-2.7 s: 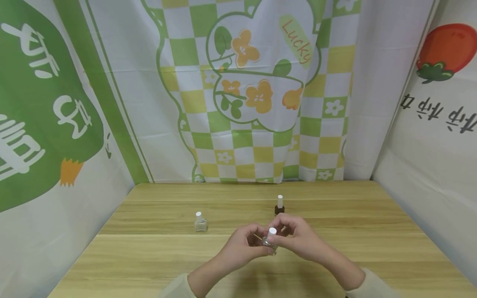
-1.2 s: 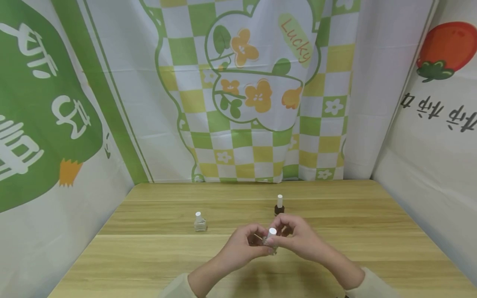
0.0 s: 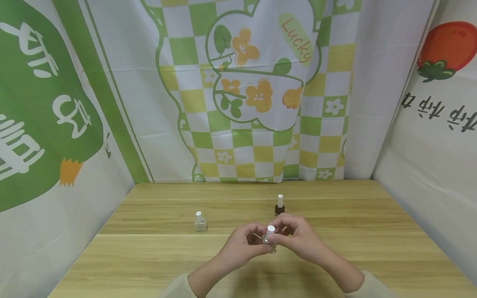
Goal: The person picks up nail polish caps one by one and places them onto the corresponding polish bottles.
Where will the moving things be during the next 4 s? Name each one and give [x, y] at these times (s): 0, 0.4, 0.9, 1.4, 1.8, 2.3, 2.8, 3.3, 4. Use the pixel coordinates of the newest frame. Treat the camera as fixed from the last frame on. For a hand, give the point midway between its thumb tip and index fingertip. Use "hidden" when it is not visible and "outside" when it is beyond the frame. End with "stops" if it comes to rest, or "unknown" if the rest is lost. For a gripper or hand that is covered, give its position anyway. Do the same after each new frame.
clear glass nail polish bottle: [268, 243] [268, 242] [269, 237] [271, 229] [269, 226] [267, 228] [266, 228] [265, 231] [264, 234]
white nail polish cap: [271, 230] [271, 229] [272, 224] [273, 218] [271, 215] [268, 217] [266, 217] [264, 219] [264, 222]
left hand: [265, 240] [264, 238] [265, 234] [265, 226] [264, 223] [261, 224] [259, 225] [257, 227] [257, 229]
right hand: [261, 232] [261, 231] [262, 227] [263, 219] [261, 217] [258, 218] [257, 218] [257, 219] [256, 222]

